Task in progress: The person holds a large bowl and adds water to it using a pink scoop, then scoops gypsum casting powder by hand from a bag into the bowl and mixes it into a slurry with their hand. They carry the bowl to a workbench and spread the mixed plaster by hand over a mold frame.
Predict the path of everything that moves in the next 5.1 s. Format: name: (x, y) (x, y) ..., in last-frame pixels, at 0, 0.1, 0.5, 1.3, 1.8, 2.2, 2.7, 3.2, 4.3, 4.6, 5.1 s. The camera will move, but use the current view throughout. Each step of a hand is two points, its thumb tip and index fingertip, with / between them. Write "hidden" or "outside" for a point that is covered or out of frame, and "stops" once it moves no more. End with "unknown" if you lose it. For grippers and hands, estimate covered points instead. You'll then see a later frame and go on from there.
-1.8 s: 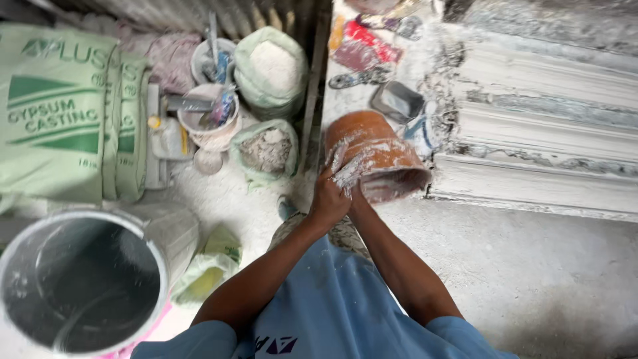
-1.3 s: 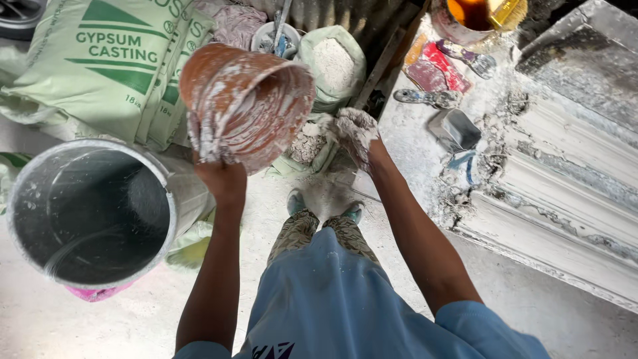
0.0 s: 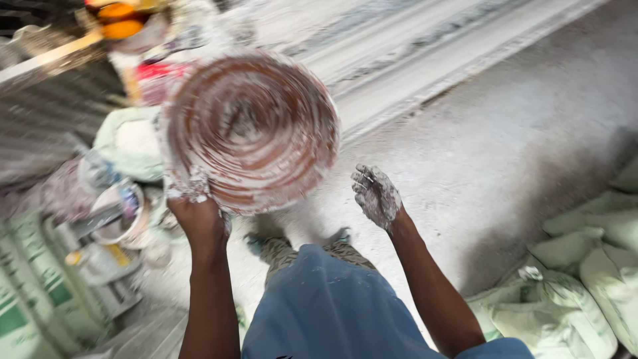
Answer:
orange plaster-smeared bowl (bucket): (250, 132) (323, 141) (480, 178) outside outside outside outside outside outside outside outside
left hand: (204, 177)/(193, 168) (269, 171)/(264, 166) (425, 171)/(419, 173) (577, 75)/(583, 75) outside outside outside outside outside outside outside
right hand: (375, 171)/(359, 167) (419, 179)/(396, 175) (501, 225)/(488, 220) (632, 159)/(619, 158) outside outside outside outside outside outside outside

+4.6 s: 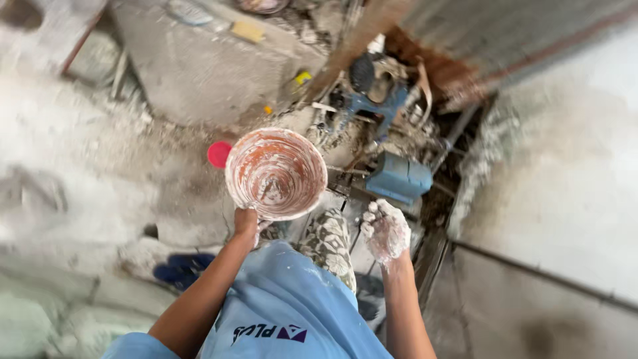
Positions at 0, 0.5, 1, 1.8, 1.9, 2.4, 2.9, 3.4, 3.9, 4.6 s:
orange plaster-smeared bowl (bucket): (276, 175) (214, 241) (202, 225) (182, 233) stops
left hand: (253, 202)/(257, 199) (236, 255)/(235, 251) (222, 223)/(221, 220) (277, 151)/(278, 146) (281, 147)/(278, 142) (282, 144)/(281, 144) (274, 155)/(271, 149) (274, 143)/(277, 140) (274, 144)/(275, 139) (291, 167)/(277, 163)
right hand: (383, 201)/(378, 207) (333, 160)/(331, 162) (303, 173)/(301, 171) (275, 142)/(268, 142) (274, 141)/(269, 140) (274, 151)/(272, 151) (267, 145)/(266, 150) (277, 144)/(272, 147) (267, 159)/(268, 154) (256, 147)/(257, 151)

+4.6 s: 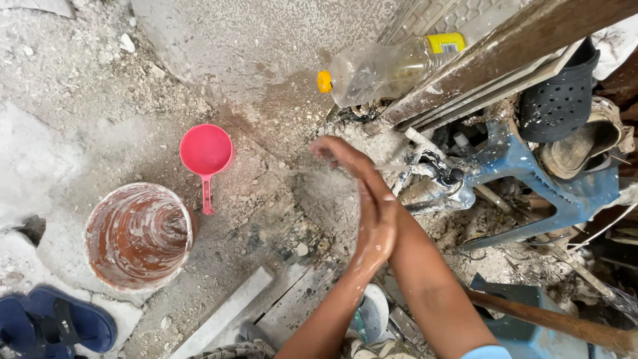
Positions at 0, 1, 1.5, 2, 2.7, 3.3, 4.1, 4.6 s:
orange plaster-smeared bowl (bucket): (141, 236) (141, 236) (141, 236) (141, 236) (141, 236) (141, 236) (187, 177) (199, 172)
pink plastic water scoop: (206, 153) (206, 153) (206, 153) (205, 158) (228, 161) (72, 229) (77, 225) (110, 189)
left hand: (384, 197)/(354, 180) (355, 171)/(357, 160) (210, 156)/(175, 154) (214, 170)/(214, 173) (225, 186)/(223, 194) (77, 263)/(82, 268) (87, 254)/(76, 265) (115, 216)/(102, 226)
right hand: (325, 140)/(324, 148) (335, 157)/(334, 157) (334, 160)/(335, 161) (366, 200)/(364, 198) (445, 187)/(431, 199) (177, 234)/(201, 214) (239, 182)/(240, 174) (251, 182)/(252, 174)

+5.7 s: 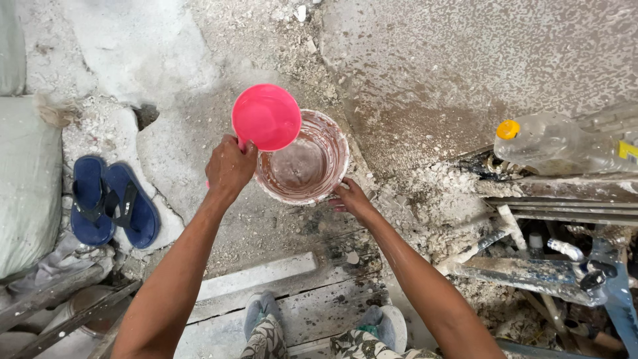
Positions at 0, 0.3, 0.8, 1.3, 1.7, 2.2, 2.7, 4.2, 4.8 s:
orange plaster-smeared bowl (bucket): (301, 158) (301, 158) (301, 158) (301, 158) (301, 158) (315, 174) (373, 206) (387, 209) (391, 166)
pink plastic water scoop: (266, 119) (284, 120) (317, 130) (293, 129) (319, 113) (304, 86) (301, 122) (333, 135) (341, 95)
left hand: (251, 143)/(238, 149) (269, 142)/(253, 143) (298, 144)/(281, 140) (278, 144)/(265, 145) (299, 134)/(295, 148) (282, 109)/(275, 123) (291, 138)/(282, 146) (326, 143)/(318, 150) (304, 160)/(308, 151)
right hand: (336, 185)/(339, 179) (354, 191)/(350, 187) (368, 193)/(364, 199) (369, 198)/(362, 196) (341, 195)/(347, 191) (351, 193)/(351, 186) (401, 245)/(402, 233) (415, 255)/(420, 237) (438, 254)/(438, 217)

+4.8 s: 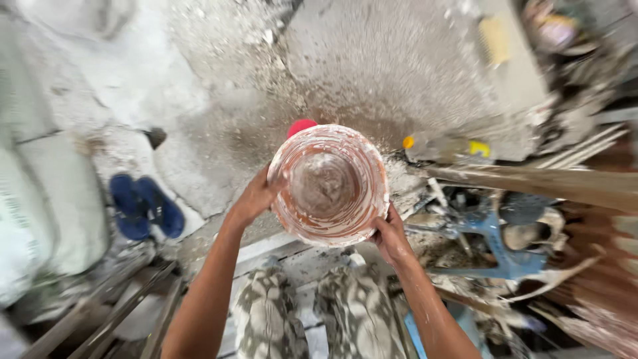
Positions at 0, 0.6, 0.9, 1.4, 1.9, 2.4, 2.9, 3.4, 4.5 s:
orange plaster-smeared bowl (bucket): (328, 185) outside outside hidden hidden hidden hidden hidden hidden
left hand: (283, 176)/(286, 166) outside (22, 91)/(53, 101) outside unknown
right hand: (372, 222)/(374, 197) (350, 221)/(324, 153) outside outside outside unknown

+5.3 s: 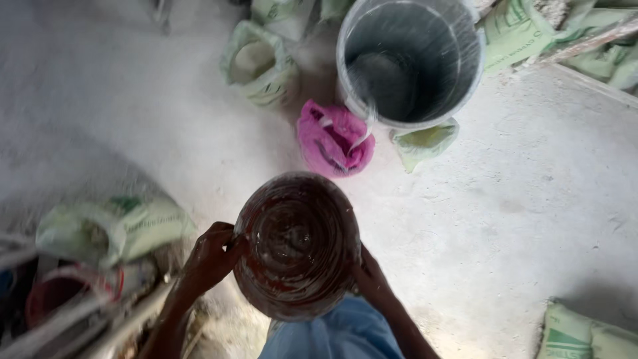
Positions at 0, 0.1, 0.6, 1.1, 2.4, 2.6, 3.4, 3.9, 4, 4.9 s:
orange plaster-smeared bowl (bucket): (297, 245) (286, 228) (276, 154) (277, 142) stops
left hand: (246, 243)/(241, 245) (239, 220)/(233, 221) (256, 147)/(251, 152) (244, 130)/(243, 124) (247, 71)/(240, 51) (248, 77)/(242, 60) (246, 79)/(241, 59) (239, 80)/(244, 62) (239, 81)/(245, 64) (244, 81)/(248, 65)
right hand: (353, 261)/(351, 236) (338, 249)/(337, 225) (296, 167)/(304, 157) (293, 128)/(301, 126) (268, 93)/(278, 87) (281, 114)/(297, 105) (289, 146)/(308, 142) (279, 92)/(298, 83) (278, 101)/(293, 98) (263, 111)/(271, 110)

